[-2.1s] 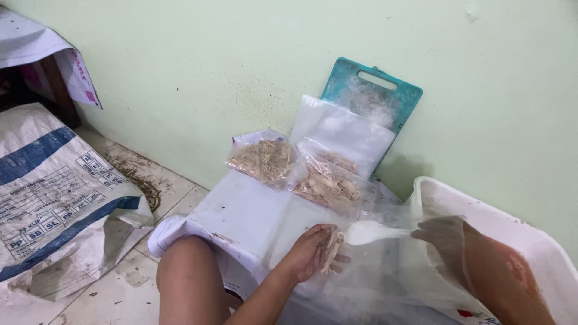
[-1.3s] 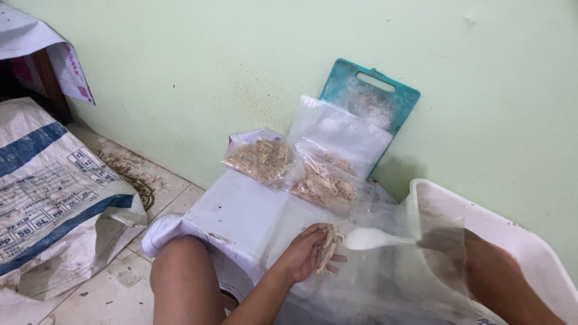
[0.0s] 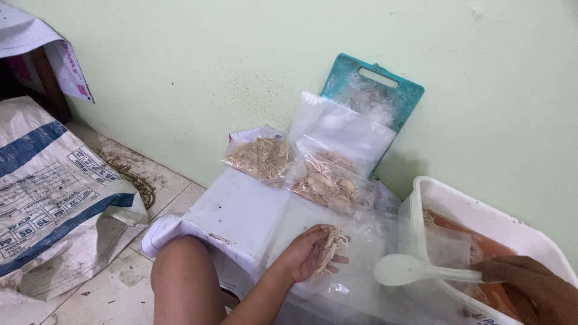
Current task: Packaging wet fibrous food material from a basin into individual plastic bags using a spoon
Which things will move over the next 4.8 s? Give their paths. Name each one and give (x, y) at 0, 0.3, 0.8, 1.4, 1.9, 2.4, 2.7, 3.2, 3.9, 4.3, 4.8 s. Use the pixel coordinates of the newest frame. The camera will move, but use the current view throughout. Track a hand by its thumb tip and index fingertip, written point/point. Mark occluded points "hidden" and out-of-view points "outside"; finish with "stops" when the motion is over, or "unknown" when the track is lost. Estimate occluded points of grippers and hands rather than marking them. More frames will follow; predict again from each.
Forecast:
white plastic spoon: (420, 272) (433, 275) (406, 265) (376, 255) (390, 246) (381, 249) (421, 258) (437, 254) (473, 266) (533, 280) (534, 305)
clear plastic bag with a few food fibers: (379, 260) (379, 259) (379, 257) (379, 258) (379, 257) (376, 256) (376, 249) (401, 252) (433, 259) (383, 227) (385, 220)
left hand: (325, 232)/(335, 231) (323, 229)/(334, 229) (320, 227)/(333, 226) (322, 227)/(332, 228) (328, 234)/(332, 229) (327, 235)/(330, 229) (327, 234)/(329, 227) (378, 238)/(367, 203) (430, 241)/(435, 234) (363, 206)/(361, 198) (358, 203)/(360, 196)
right hand: (497, 289)/(487, 276) (513, 286)/(502, 284) (475, 278)/(459, 246) (445, 280)/(427, 264) (462, 277)/(460, 275) (444, 270)/(434, 266) (472, 283)/(464, 273) (490, 266)/(490, 270) (542, 276)/(529, 275) outside (566, 297)/(564, 305)

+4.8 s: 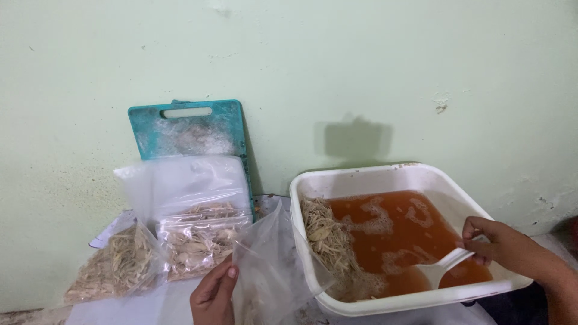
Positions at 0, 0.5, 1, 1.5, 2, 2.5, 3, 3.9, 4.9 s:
white plastic spoon: (447, 264) (378, 266) (370, 268) (373, 260) (340, 214) (407, 224) (423, 267) (368, 274) (374, 222)
clear plastic bag with a few food fibers: (274, 271) (280, 274) (283, 273) (277, 273) (275, 280) (275, 284) (273, 289) (275, 285) (274, 282)
left hand: (233, 274)/(234, 263) (241, 275)/(244, 261) (240, 277)/(242, 266) (239, 278)/(243, 266) (231, 290)/(235, 276) stops
right hand: (465, 240)/(467, 250) (390, 265)/(377, 247) (387, 269)/(379, 261) (401, 258)/(395, 257) (352, 217)/(354, 206) (431, 228)/(428, 217) (433, 272)/(426, 257) (396, 272)/(389, 264) (408, 247)/(408, 239)

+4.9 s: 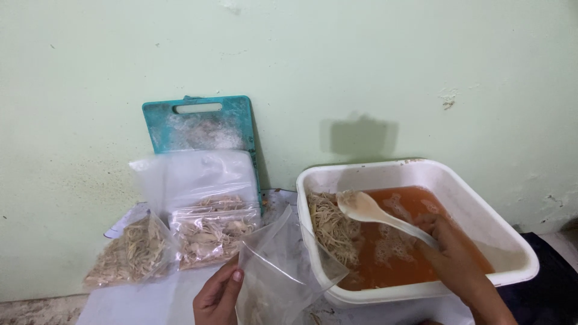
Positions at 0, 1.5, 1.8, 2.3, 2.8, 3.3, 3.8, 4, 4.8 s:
white plastic spoon: (381, 217) (382, 227) (384, 229) (381, 231) (396, 209) (308, 276) (284, 309) (291, 324) outside
clear plastic bag with a few food fibers: (280, 273) (290, 313) outside (268, 311) (264, 307) (263, 313) (262, 321) (268, 322) outside
left hand: (240, 279)/(240, 265) (265, 297)/(272, 289) (260, 310)/(267, 298) (233, 286)/(242, 275) (242, 270)/(249, 260) (241, 274)/(249, 265) (243, 285)/(250, 275) (245, 289)/(253, 278) (250, 290)/(257, 284)
right hand: (414, 241)/(415, 234) (426, 253)/(423, 248) (426, 256)/(420, 251) (417, 266)/(419, 259) (465, 257)/(469, 246) (352, 290)/(340, 260) (320, 308)/(307, 293) (340, 303)/(333, 308) outside

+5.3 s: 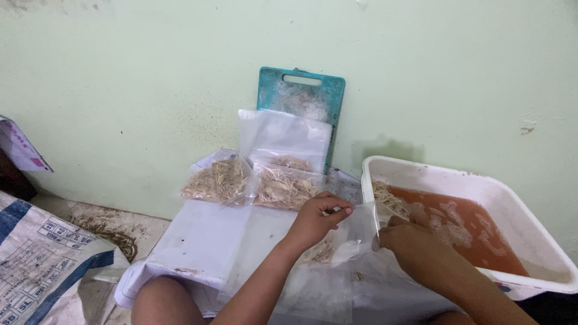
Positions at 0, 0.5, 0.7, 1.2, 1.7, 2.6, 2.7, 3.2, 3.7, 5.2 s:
white plastic spoon: (354, 249) (371, 236) (372, 240) (484, 202) (504, 245) (509, 232) (513, 246) (461, 240) (443, 234) (447, 191)
clear plastic bag with a few food fibers: (345, 242) (356, 243) (361, 246) (364, 224) (359, 218) (348, 209) (345, 211) (338, 219) (329, 222) (348, 217)
clump of wet beige food fibers: hidden hidden hidden hidden hidden hidden hidden hidden (422, 231) (422, 181)
left hand: (349, 212)/(353, 212) (353, 214)/(358, 212) (360, 218)/(363, 216) (345, 195)/(349, 193) (327, 195)/(331, 191) (313, 198)/(316, 192) (308, 200)/(311, 195) (300, 211)/(304, 203) (296, 215)/(299, 208) (319, 199)/(322, 196)
right hand: (392, 250)/(379, 252) (417, 253)/(401, 249) (418, 250)/(398, 250) (556, 236)/(535, 215) (539, 255)/(534, 255) (563, 240)/(554, 239) (566, 244)/(560, 248) (498, 237)/(486, 239) (477, 232)/(469, 236) (469, 215)/(479, 205)

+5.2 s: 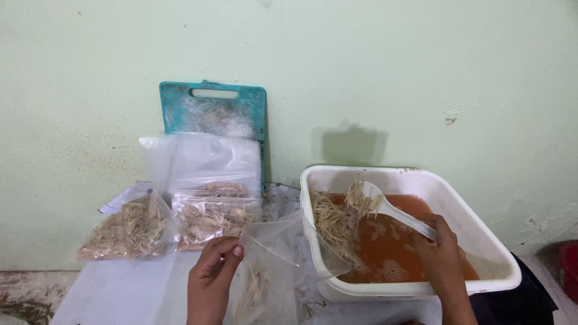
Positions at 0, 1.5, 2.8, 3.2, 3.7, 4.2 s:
white plastic spoon: (387, 209) (398, 211) (397, 214) (396, 215) (403, 214) (409, 213)
clear plastic bag with a few food fibers: (278, 269) (275, 278) (278, 285) (276, 292) (277, 289) (280, 288)
clump of wet beige food fibers: (360, 200) (372, 198) (371, 203) (369, 206) (376, 203) (381, 199)
left hand: (240, 252)/(244, 246) (240, 263)/(245, 253) (240, 268)/(248, 260) (243, 270)/(251, 261) (246, 268)/(251, 260) (248, 270)/(254, 260)
right hand: (411, 234)/(420, 220) (423, 236)/(428, 223) (428, 242)/(428, 223) (422, 242)/(427, 227) (419, 238)/(430, 229) (432, 240)/(439, 226)

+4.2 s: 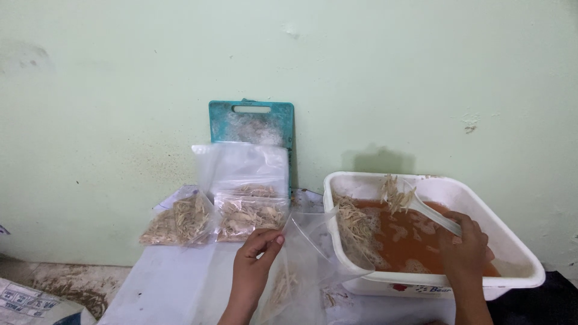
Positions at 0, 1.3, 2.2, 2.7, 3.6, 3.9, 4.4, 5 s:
white plastic spoon: (421, 207) (426, 207) (356, 237) (293, 247) (318, 233) (316, 229) (335, 251) (339, 250)
clear plastic bag with a few food fibers: (305, 258) (308, 254) (313, 268) (285, 266) (303, 246) (303, 243) (309, 243) (314, 244)
clump of wet beige food fibers: (396, 194) (389, 197) (326, 248) (273, 267) hidden hidden hidden hidden
left hand: (280, 242)/(285, 235) (283, 233)/(286, 228) (302, 239)/(306, 231) (262, 236)/(266, 232) (289, 215)/(294, 211) (289, 208)/(293, 204) (298, 214)/(301, 211) (303, 216)/(306, 212)
right hand: (443, 230)/(449, 218) (461, 229)/(461, 217) (385, 239)/(380, 226) (323, 243)/(309, 239) (356, 229)/(348, 233) (367, 234)/(349, 230) (374, 256)/(365, 246) (387, 259)/(378, 256)

